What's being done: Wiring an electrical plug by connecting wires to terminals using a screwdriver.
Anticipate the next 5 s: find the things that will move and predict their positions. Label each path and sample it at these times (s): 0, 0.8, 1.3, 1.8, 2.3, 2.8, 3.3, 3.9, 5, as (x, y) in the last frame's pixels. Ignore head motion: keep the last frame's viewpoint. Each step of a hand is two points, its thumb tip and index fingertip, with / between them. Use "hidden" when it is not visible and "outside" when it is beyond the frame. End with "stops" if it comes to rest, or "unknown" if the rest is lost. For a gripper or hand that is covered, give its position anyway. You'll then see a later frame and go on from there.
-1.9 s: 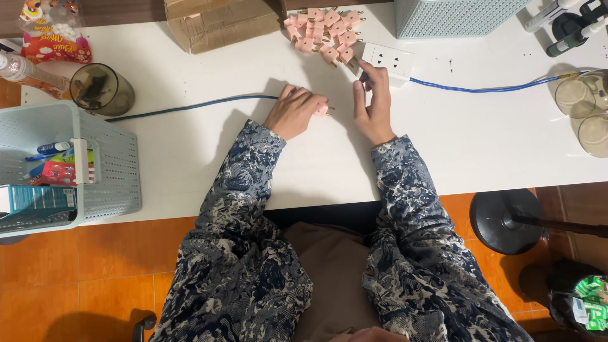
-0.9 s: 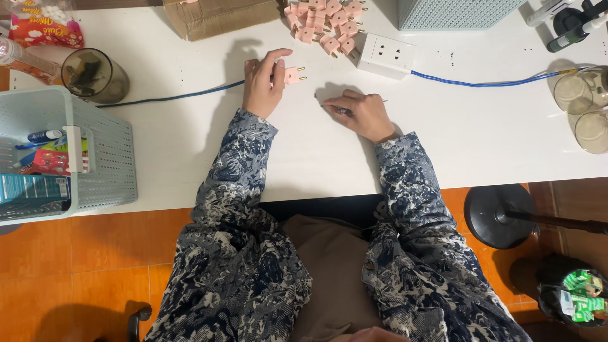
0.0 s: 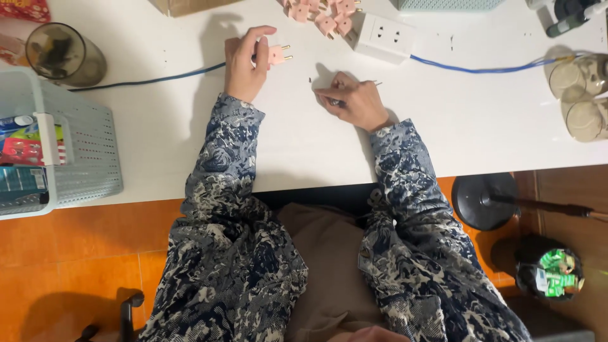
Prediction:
pink plug body with brass pins: (276, 55) (279, 61) (306, 87) (317, 96) stops
pink plug cover: (275, 55) (277, 61) (305, 86) (318, 96) (335, 73) (341, 71) (342, 71) (342, 71) hidden
clear-handled tester screwdriver: (339, 102) (321, 95) (329, 92) (335, 96) (352, 77) (356, 74) (352, 60) (349, 61) (332, 89)
blue cable with stripped ends: (157, 80) (157, 84) (169, 95) (176, 98) stops
tiny pink cable clamp: hidden hidden hidden hidden hidden hidden (307, 76) (289, 66) (290, 66)
left hand: (262, 41)/(275, 33) (264, 47)/(278, 42) (298, 74)/(308, 68) (315, 106)/(318, 79) (314, 105)/(317, 72) (321, 101)/(321, 90) (312, 89)/(311, 72) (289, 75)/(285, 53) (310, 103)/(307, 101)
right hand: (320, 98)/(316, 89) (309, 87)/(305, 79) (308, 96)/(310, 76) (317, 106)/(321, 89) (330, 86)/(333, 69) (341, 79)/(343, 64) (349, 63)/(347, 41) (348, 63)/(344, 46) (322, 95)/(327, 88)

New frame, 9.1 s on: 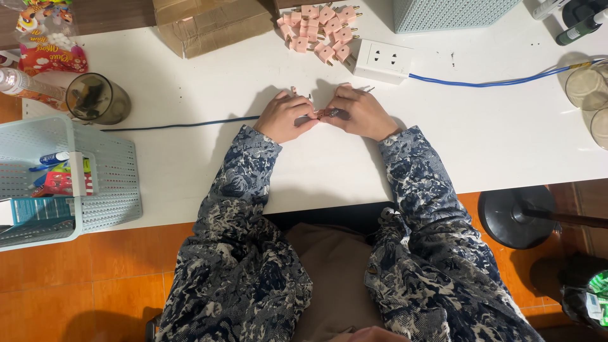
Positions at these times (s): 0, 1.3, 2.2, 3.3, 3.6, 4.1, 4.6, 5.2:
left hand: (315, 120)/(312, 118) (315, 120)/(311, 118) (316, 121)/(312, 118) (316, 120)/(312, 117) (317, 120)/(312, 117) (316, 119)/(314, 112) (318, 107)/(315, 99) (296, 96)/(301, 92)

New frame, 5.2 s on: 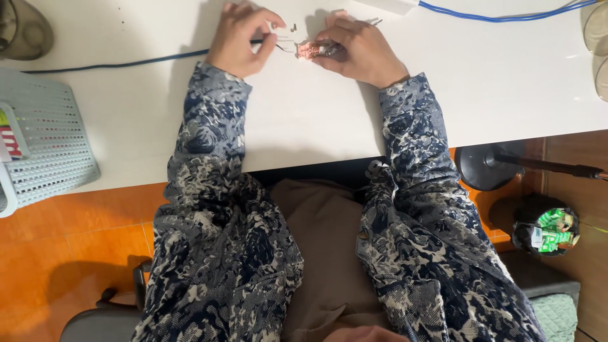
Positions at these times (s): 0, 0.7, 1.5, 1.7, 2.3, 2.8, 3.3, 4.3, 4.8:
pink plug cover: (337, 17) (337, 17) hidden hidden hidden hidden hidden (334, 26) (310, 55)
clear-handled tester screwdriver: (329, 48) (360, 13) (335, 26) (335, 25) (325, 42) (328, 42) (330, 43) (355, 26) (330, 50)
left hand: (276, 32)/(282, 26) (306, 49)/(301, 31) (316, 66)/(303, 52) (316, 62)/(304, 50) (316, 66)/(299, 55) (312, 66)/(303, 53) (312, 66)/(300, 54) (292, 35)/(287, 34) (293, 31)/(284, 32)
right hand: (315, 60)/(318, 40) (346, 7)/(347, 8) (334, 30)/(333, 16) (336, 31)/(333, 13) (320, 47)/(322, 26) (333, 44)/(324, 16) (323, 48)/(321, 23) (331, 34)/(339, 20) (312, 67)/(314, 48)

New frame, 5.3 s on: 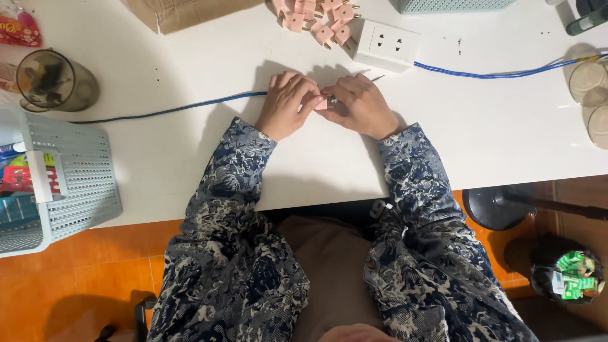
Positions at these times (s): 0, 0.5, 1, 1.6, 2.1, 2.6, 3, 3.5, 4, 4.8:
pink plug body with brass pins: (322, 103) (324, 94) (275, 45) (287, 49) (315, 71) (312, 72) (317, 74) (269, 47) (279, 52) (289, 61)
pink plug cover: (321, 103) (323, 93) (274, 46) (286, 50) (314, 72) (311, 72) (317, 75) (269, 48) (279, 53) (290, 63)
clear-handled tester screwdriver: (338, 99) (339, 92) (330, 75) (321, 86) (331, 83) (329, 86) (345, 75) (346, 64) (323, 76) (322, 70)
left hand: (318, 99)/(316, 95) (320, 98)/(326, 88) (270, 57)/(266, 41) (284, 61)/(283, 47) (312, 83)/(318, 71) (307, 80)/(312, 71) (312, 85)/(314, 72) (265, 59)/(268, 46) (274, 64)/(277, 55) (292, 76)/(283, 67)
right hand: (318, 112)/(325, 95) (322, 105)/(330, 87) (309, 86)/(319, 67) (311, 82)/(311, 80) (317, 81)/(315, 77) (318, 84)/(315, 77) (321, 75)/(336, 56) (340, 67)/(351, 64) (321, 81)/(321, 70) (323, 76)/(331, 70)

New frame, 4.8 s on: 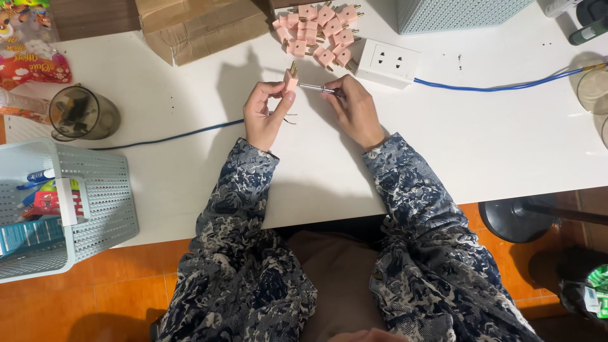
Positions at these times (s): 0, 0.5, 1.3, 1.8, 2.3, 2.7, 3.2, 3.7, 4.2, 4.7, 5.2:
pink plug cover: (291, 83) (293, 82) (294, 83) (294, 82) (294, 82) (293, 82) (291, 80) (290, 79) (290, 80) (298, 84) (279, 76)
left hand: (293, 95)/(284, 87) (295, 95)/(285, 88) (295, 95)/(286, 88) (295, 95)/(285, 88) (296, 95)/(286, 88) (295, 94)/(285, 86) (293, 91)/(284, 83) (288, 89)/(285, 86) (288, 90)/(282, 83) (294, 92)/(290, 83) (275, 81)/(275, 75)
right hand: (323, 94)/(330, 88) (323, 96)/(327, 88) (319, 99)/(326, 83) (321, 97)/(328, 86) (323, 96)/(329, 88) (322, 97)/(328, 88) (321, 95)/(325, 87) (318, 99)/(321, 98) (315, 95)/(314, 105) (321, 94)/(320, 78) (281, 79)/(277, 68)

